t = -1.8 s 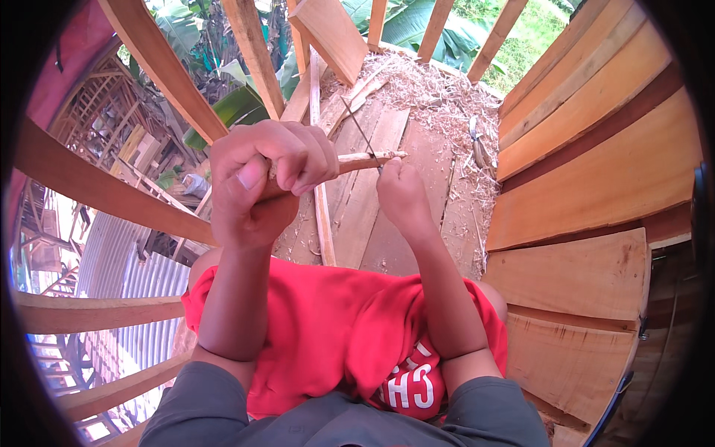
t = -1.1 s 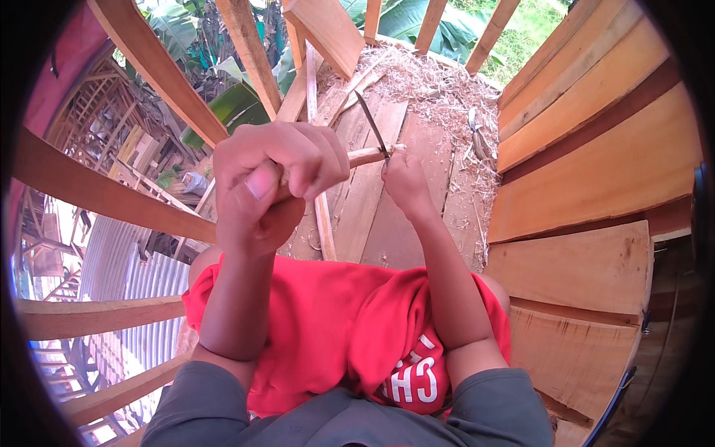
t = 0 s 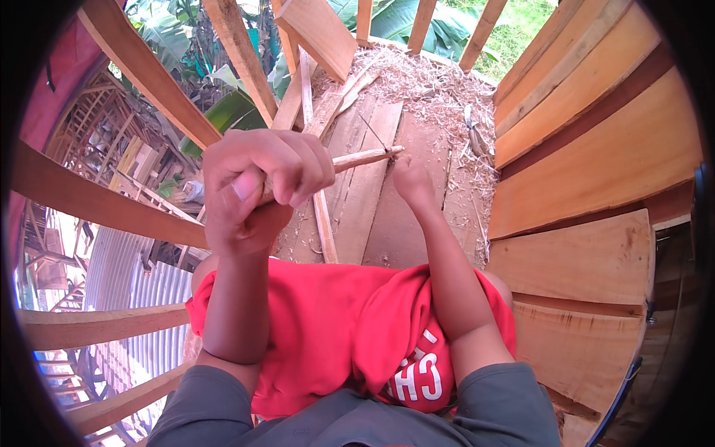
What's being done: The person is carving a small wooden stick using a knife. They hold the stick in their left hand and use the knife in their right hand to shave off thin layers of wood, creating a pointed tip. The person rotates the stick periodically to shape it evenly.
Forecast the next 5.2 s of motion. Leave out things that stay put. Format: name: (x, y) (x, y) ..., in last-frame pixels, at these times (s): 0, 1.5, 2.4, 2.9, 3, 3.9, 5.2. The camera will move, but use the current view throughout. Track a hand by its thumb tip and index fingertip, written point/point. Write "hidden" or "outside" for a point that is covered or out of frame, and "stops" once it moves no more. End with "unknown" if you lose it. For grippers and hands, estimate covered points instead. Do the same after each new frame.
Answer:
curved wooden stick: (336, 164) (297, 158) (296, 157) (291, 149) (296, 152) (335, 164) (264, 189)
carving knife: (384, 146) (385, 144) (380, 146) (369, 149) (350, 143) (358, 155) (361, 155)
left hand: (247, 179)/(271, 201) (209, 161)/(251, 182) (195, 168)/(219, 179) (176, 137)/(192, 145) (174, 149)/(205, 150) (206, 149)/(226, 158) (209, 139)/(251, 145)
right hand: (393, 152)/(385, 173) (395, 149)/(390, 166) (389, 157)/(388, 164) (375, 162)/(373, 175) (356, 160)/(356, 177) (365, 162)/(367, 173) (374, 146)/(364, 178)

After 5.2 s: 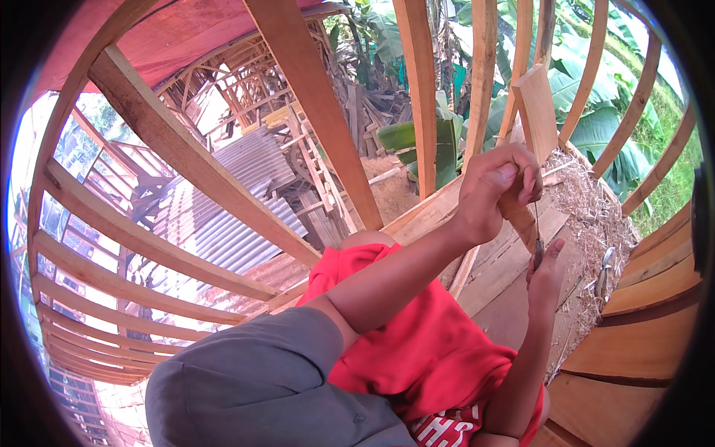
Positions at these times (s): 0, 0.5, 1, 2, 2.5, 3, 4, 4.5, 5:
curved wooden stick: (520, 219) (563, 236) (575, 242) (577, 243) (574, 243) (559, 238) (567, 236) (569, 238) (576, 240)
carving knife: (538, 240) (546, 243) (537, 237) (545, 251) (537, 235) (517, 233) (536, 236) (536, 235) (545, 240)
left hand: (514, 166)/(524, 187) (543, 202)/(534, 224) (553, 221)/(534, 236) (545, 210)/(531, 217) (543, 206)/(529, 220) (513, 192)/(507, 204) (535, 183)/(526, 193) (538, 188)/(527, 194) (552, 208)/(537, 208)
right hand: (551, 240)/(528, 258) (559, 255)/(544, 272) (548, 253)/(535, 268) (552, 260)/(535, 274) (552, 253)/(531, 265) (544, 247)/(524, 265) (554, 245)/(534, 260) (552, 247)/(532, 263) (557, 251)/(539, 265)

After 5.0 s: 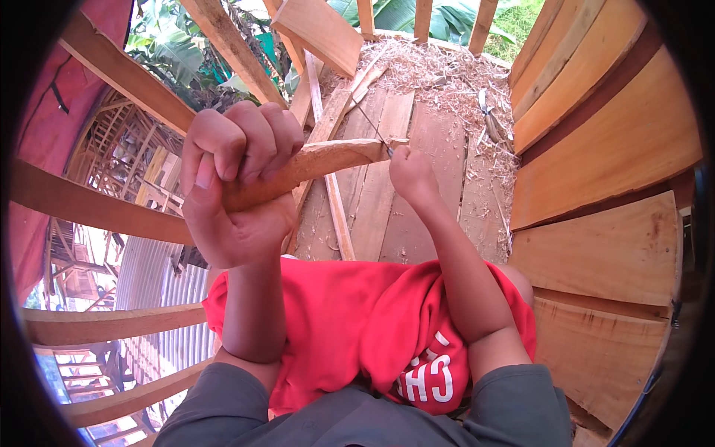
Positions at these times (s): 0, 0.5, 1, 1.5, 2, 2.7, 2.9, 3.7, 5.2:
curved wooden stick: (318, 159) (291, 167) (317, 166) (316, 165) (299, 168) (330, 165) (318, 162) (327, 169) (299, 168)
carving knife: (383, 141) (347, 144) (385, 142) (395, 146) (359, 144) (393, 143) (389, 146) (383, 143) (353, 146)
left hand: (215, 177)/(227, 179) (188, 184)/(221, 183) (222, 181)/(249, 184) (231, 186)/(243, 184) (210, 185)/(230, 187) (218, 187)/(258, 190) (190, 192)/(234, 194) (201, 193)/(241, 231) (192, 201)/(232, 235)
right hand: (403, 142)/(398, 167) (373, 146)/(369, 175) (406, 149)/(403, 171) (407, 150)/(400, 174) (387, 153)/(385, 178) (410, 147)/(408, 165) (402, 150)/(400, 171) (404, 145)/(400, 172) (381, 153)/(382, 175)

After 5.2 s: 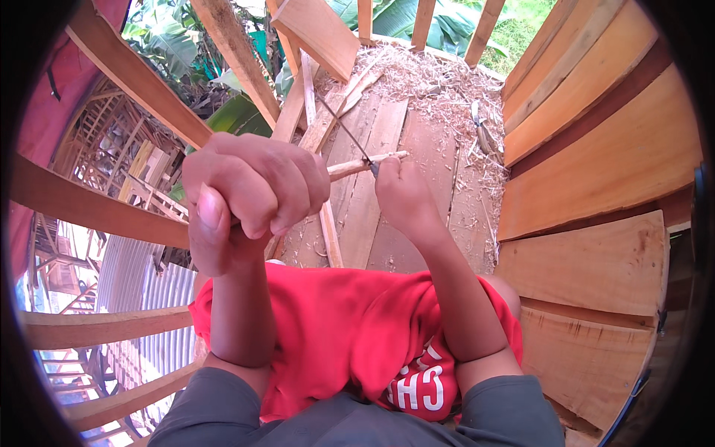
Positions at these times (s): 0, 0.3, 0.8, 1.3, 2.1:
curved wooden stick: (332, 172) (342, 172) (345, 165) (329, 158) (356, 163)
carving knife: (361, 150) (361, 147) (371, 153) (358, 156) (377, 148)
left hand: (209, 198)/(246, 238) (214, 188)/(248, 233) (200, 168)/(253, 210) (188, 136)/(230, 163) (213, 146)/(252, 169)

